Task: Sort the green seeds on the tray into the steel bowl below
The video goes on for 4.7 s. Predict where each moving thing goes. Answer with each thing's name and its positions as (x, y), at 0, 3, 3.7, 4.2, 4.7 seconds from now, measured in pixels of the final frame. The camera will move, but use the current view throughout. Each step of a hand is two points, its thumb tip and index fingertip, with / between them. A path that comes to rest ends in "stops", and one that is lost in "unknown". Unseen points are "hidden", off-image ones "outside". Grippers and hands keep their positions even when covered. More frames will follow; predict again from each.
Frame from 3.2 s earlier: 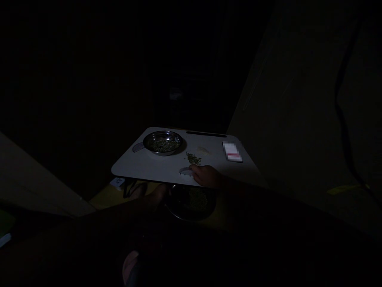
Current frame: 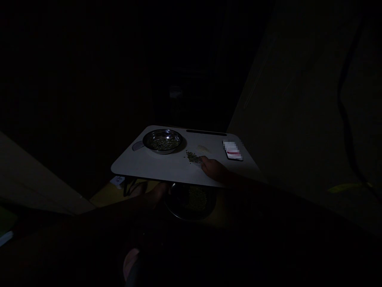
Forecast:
small clear plastic scraper: (198, 161) (187, 174) (200, 164) stops
right hand: (202, 164)/(200, 159) (194, 178)/(190, 173) (206, 168)/(203, 163) stops

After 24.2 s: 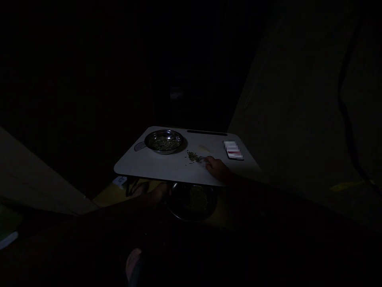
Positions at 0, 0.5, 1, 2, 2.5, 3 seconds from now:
small clear plastic scraper: (202, 161) (200, 162) (199, 162) (194, 163) (190, 164) (187, 165)
right hand: (207, 165)/(204, 160) (205, 165)/(202, 160) (204, 165)/(202, 160) (201, 167)/(198, 161) (196, 166)/(194, 161) (194, 168)/(192, 163)

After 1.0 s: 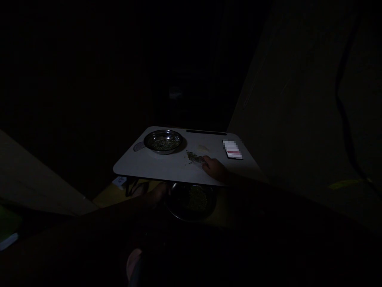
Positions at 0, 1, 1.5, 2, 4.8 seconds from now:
small clear plastic scraper: (199, 162) (193, 163) (189, 163) (187, 165) (198, 161)
right hand: (204, 165)/(201, 160) (200, 167)/(197, 161) (195, 166)/(193, 161) (194, 168)/(192, 163) (203, 164)/(202, 161)

